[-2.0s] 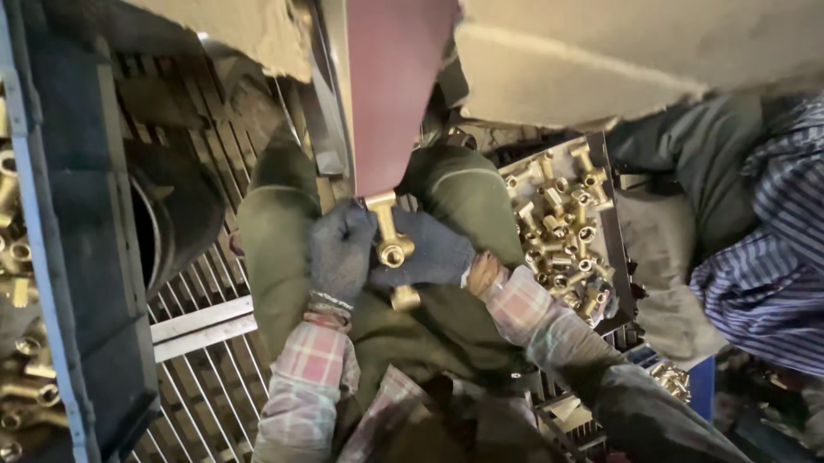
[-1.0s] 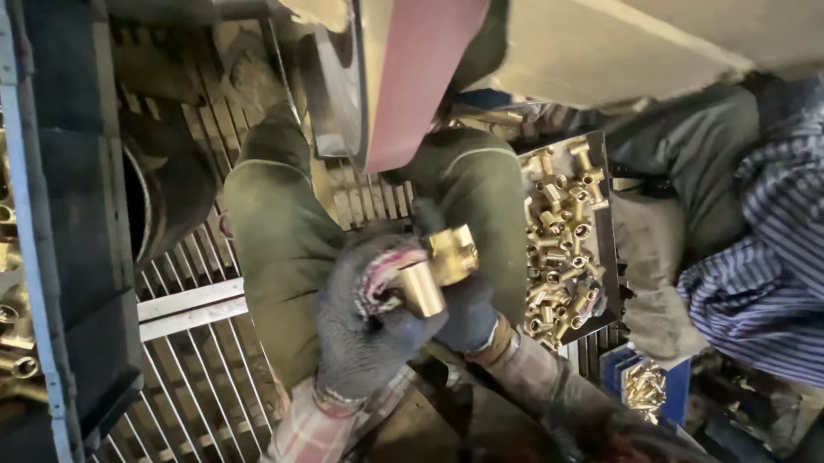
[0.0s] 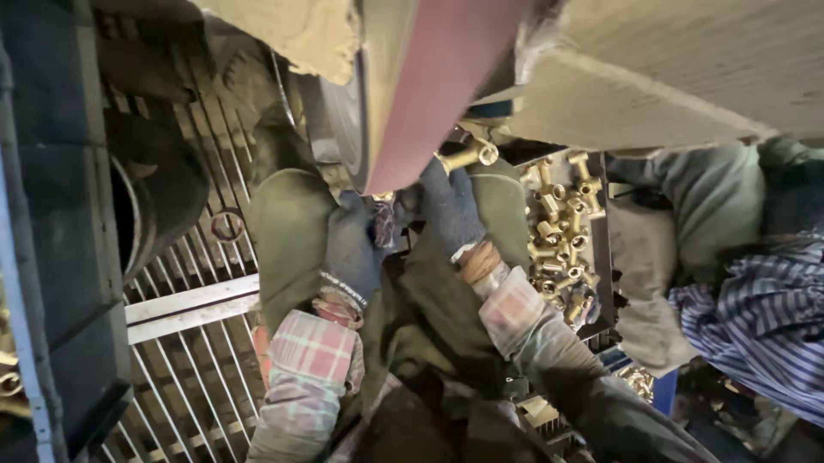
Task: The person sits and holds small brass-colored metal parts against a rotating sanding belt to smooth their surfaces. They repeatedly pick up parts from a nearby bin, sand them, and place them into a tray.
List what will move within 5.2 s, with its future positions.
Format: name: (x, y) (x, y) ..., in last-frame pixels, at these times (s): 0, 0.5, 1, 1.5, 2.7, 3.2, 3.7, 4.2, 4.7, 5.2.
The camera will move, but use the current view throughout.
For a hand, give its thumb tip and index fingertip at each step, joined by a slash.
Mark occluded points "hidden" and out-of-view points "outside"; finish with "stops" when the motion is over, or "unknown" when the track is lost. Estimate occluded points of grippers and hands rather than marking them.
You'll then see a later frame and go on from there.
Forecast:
brass pipe fitting: (442, 167) (463, 226) (454, 231) (438, 171) (613, 238) (607, 250) hidden hidden hidden hidden
brass pipe fitting: hidden hidden hidden hidden hidden hidden hidden (174, 368) (366, 323) (405, 284)
small checked cloth rag: (384, 224) (391, 253) (385, 273) (384, 227) hidden hidden hidden (126, 431) (262, 311) (364, 242)
left hand: (353, 192)/(387, 198) (382, 257)/(397, 229) (365, 263)/(390, 264) (370, 198)/(384, 201) outside outside outside (89, 438)/(44, 427) (255, 316)/(237, 282) (381, 265)/(381, 228)
right hand: (429, 156)/(414, 166) (496, 206)/(449, 199) (460, 249)/(436, 218) (416, 189)/(410, 171) (577, 241)/(615, 241) (590, 246)/(622, 242) (589, 242)/(619, 231) (329, 391)/(318, 334) (370, 366)/(347, 310) (386, 316)/(382, 264)

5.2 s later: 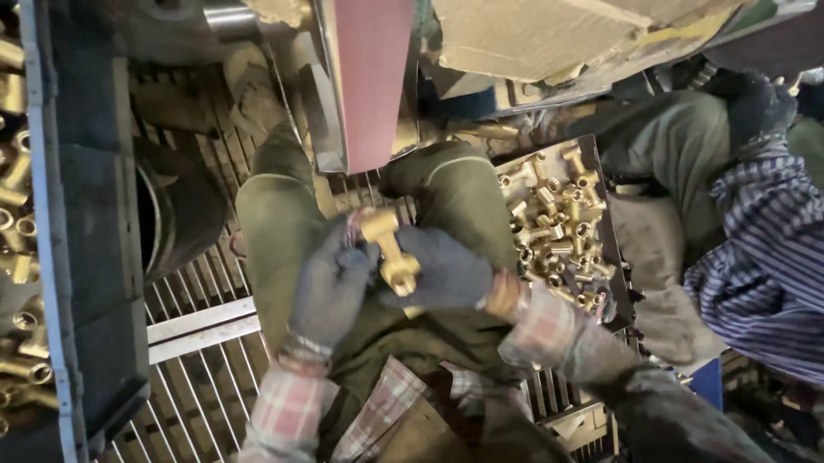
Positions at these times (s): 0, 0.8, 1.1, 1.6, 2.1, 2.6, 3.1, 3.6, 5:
brass pipe fitting: (398, 269) (377, 236) (374, 226) (381, 237) (373, 202) (385, 227) (439, 276) (395, 248) (375, 201)
small checked cloth rag: (355, 228) (341, 194) (343, 194) (344, 193) hidden hidden hidden (365, 200) hidden
left hand: (372, 249)/(371, 214) (356, 208)/(363, 199) (351, 199)/(359, 201) (358, 207)/(364, 198) (362, 202)/(360, 195) (364, 199)/(367, 208) (384, 263)/(381, 241) (370, 224)/(374, 193) (354, 187)/(361, 193)
right hand: (382, 303)/(376, 251) (364, 262)/(353, 209) (362, 249)/(350, 204) (374, 266)/(370, 211) (356, 213)/(348, 186) (369, 252)/(360, 210) (409, 298)/(399, 252) (380, 280)/(374, 236) (356, 224)/(348, 208)

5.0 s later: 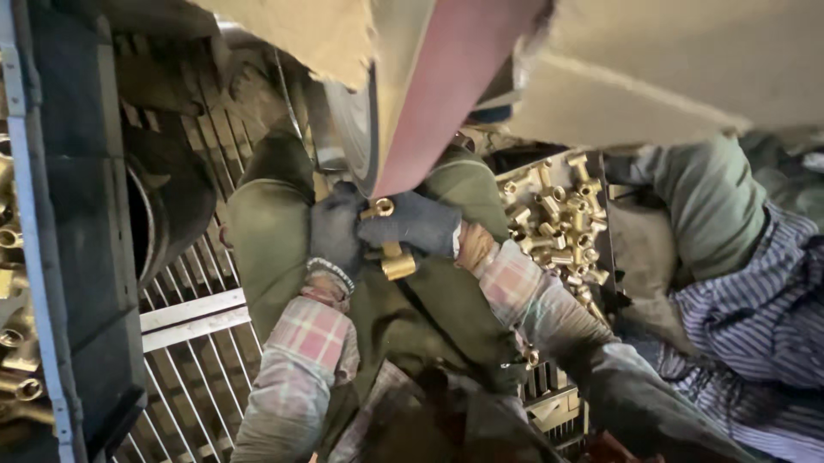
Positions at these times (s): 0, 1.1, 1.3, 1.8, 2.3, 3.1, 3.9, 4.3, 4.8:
brass pipe fitting: (384, 213) (415, 288) (421, 286) (456, 218) (434, 175) (461, 242) (443, 149) (434, 179) (445, 267)
small checked cloth rag: hidden (387, 295) (359, 313) (391, 276) (394, 231) (386, 272) (392, 223) (389, 229) (363, 254)
left hand: (361, 197)/(369, 202) (417, 331)/(390, 257) (421, 330)/(380, 259) (376, 262)/(394, 253) (371, 205)/(385, 213) (364, 273)/(386, 262) (367, 193)/(392, 199) (365, 194)/(389, 210) (367, 275)/(370, 269)
right hand: (366, 241)/(356, 219) (399, 296)/(397, 244) (396, 325)/(385, 274) (455, 228)/(445, 202) (438, 156)/(418, 183) (485, 237)/(442, 216) (415, 154)/(412, 146) (424, 178)/(420, 159) (414, 303)/(414, 247)

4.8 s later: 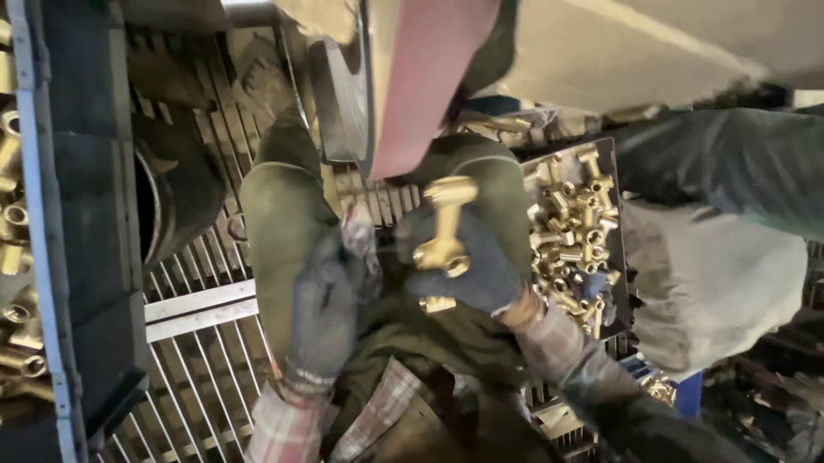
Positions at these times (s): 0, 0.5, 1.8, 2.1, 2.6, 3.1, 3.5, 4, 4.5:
brass pipe fitting: (443, 252) (393, 238) (394, 225) (393, 243) (394, 243) (395, 195) (452, 286) (399, 246) (392, 213)
small checked cloth rag: (359, 237) hidden hidden hidden hidden hidden (386, 236) (369, 189) hidden
left hand: (363, 258)/(367, 252) (376, 198)/(382, 212) (372, 192)/(382, 192) (366, 203)/(376, 202) (368, 199)/(376, 206) (361, 179)/(376, 195) (401, 251)/(403, 226) (369, 208)/(382, 187) (364, 186)/(371, 189)
right hand: (410, 288)/(412, 232) (378, 265)/(369, 205) (379, 250)/(368, 197) (378, 268)/(363, 204) (380, 263)/(363, 213) (373, 215)/(371, 206) (446, 289)/(407, 258) (380, 278)/(374, 236) (378, 209)/(367, 196)

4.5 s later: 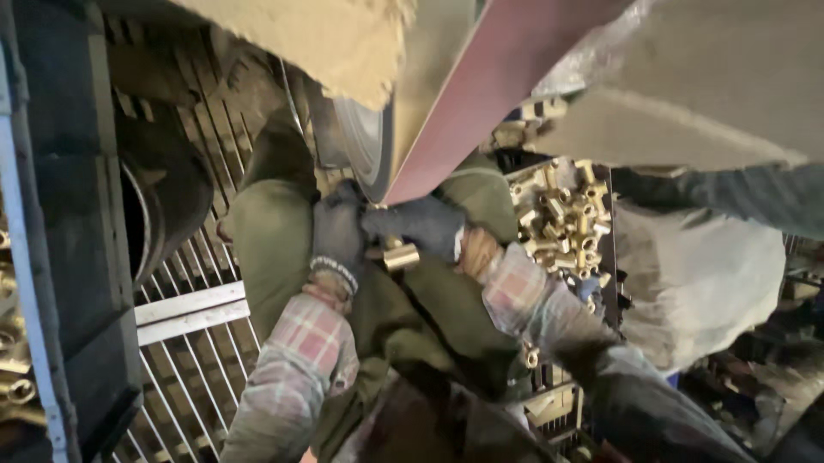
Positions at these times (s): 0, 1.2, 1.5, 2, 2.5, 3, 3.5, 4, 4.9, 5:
brass pipe fitting: (389, 225) (399, 256) (403, 218) (397, 288) (479, 261) (449, 158) (460, 214) (458, 256) (451, 178) (455, 178)
small checked cloth rag: hidden hidden hidden (397, 316) (408, 302) (400, 234) (398, 252) (387, 286) (391, 230) (397, 230)
left hand: (360, 195)/(366, 198) (366, 217)/(374, 226) (365, 196)/(383, 218) (433, 344)/(400, 284) (392, 321)/(408, 287) (382, 201)/(402, 208) (387, 237)/(402, 222) (379, 283)/(382, 286) (373, 193)/(397, 205) (372, 199)/(401, 209)
right hand: (376, 225)/(363, 208) (385, 284)/(379, 238) (388, 233)/(374, 224) (413, 300)/(406, 259) (472, 280)/(459, 239) (429, 157)/(419, 180) (441, 245)/(439, 194) (477, 272)/(448, 239) (422, 200)/(413, 176) (424, 204)/(418, 177)

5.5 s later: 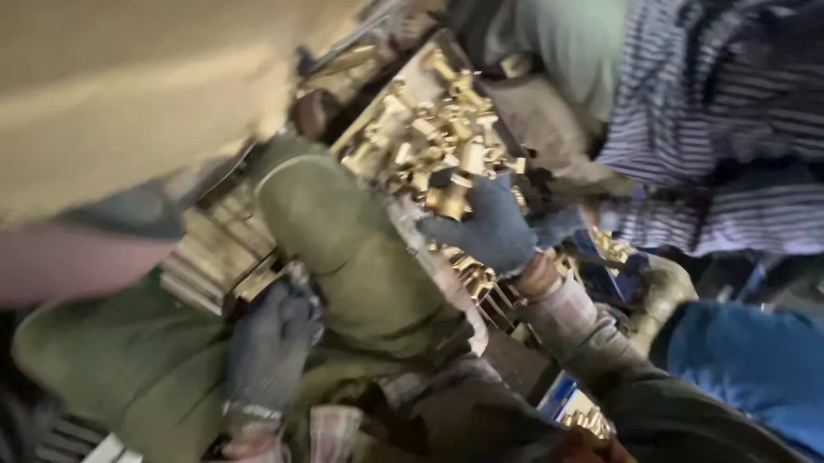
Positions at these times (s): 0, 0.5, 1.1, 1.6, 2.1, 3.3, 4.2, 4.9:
brass pipe fitting: hidden hidden hidden outside (310, 388) (241, 295) (244, 289) (235, 294)
small checked cloth rag: (300, 280) (305, 301) hidden hidden (111, 425) (169, 270) hidden hidden
left hand: (302, 307)/(306, 298) (302, 320)/(309, 319) outside outside (120, 429)/(66, 415) (192, 275)/(193, 257) (193, 276)/(198, 263) (191, 276)/(202, 268)
right hand: (426, 227)/(433, 182) (433, 196)/(462, 157) (421, 145)/(426, 117) (319, 320)/(293, 270) (331, 430)/(271, 379) (243, 331)/(202, 287) (249, 329)/(207, 289) (239, 336)/(185, 295)

